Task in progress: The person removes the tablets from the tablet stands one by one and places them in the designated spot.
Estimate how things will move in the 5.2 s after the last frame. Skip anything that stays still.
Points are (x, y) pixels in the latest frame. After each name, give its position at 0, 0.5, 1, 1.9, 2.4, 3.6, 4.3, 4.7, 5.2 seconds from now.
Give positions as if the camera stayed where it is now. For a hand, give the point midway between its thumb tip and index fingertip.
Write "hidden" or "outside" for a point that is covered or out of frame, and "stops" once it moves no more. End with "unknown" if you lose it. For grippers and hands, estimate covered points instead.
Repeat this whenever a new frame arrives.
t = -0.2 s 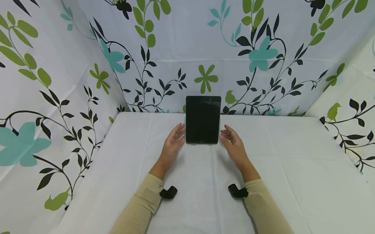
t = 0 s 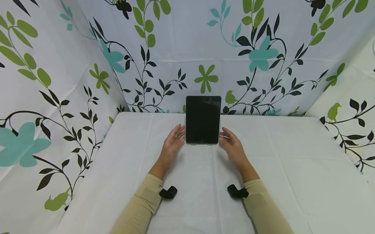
black tablet: (203, 120) (203, 120) (203, 120) (203, 120) (203, 119) (209, 115) (225, 113) (235, 112) (239, 113)
left hand: (179, 132) (180, 135) (183, 134) (183, 134) (184, 133) (189, 129) (203, 131) (213, 136) (216, 136)
right hand: (218, 132) (215, 136) (215, 135) (213, 137) (214, 136) (219, 133) (233, 130) (241, 129) (247, 130)

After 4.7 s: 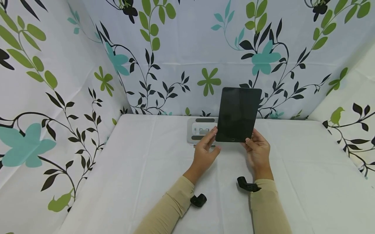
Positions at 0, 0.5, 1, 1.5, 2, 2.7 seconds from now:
black tablet: (238, 115) (242, 115) (245, 118) (248, 125) (245, 131) (243, 134)
left hand: (216, 138) (219, 139) (221, 137) (224, 139) (221, 139) (221, 140)
right hand: (243, 132) (249, 132) (255, 133) (258, 137) (256, 140) (255, 143)

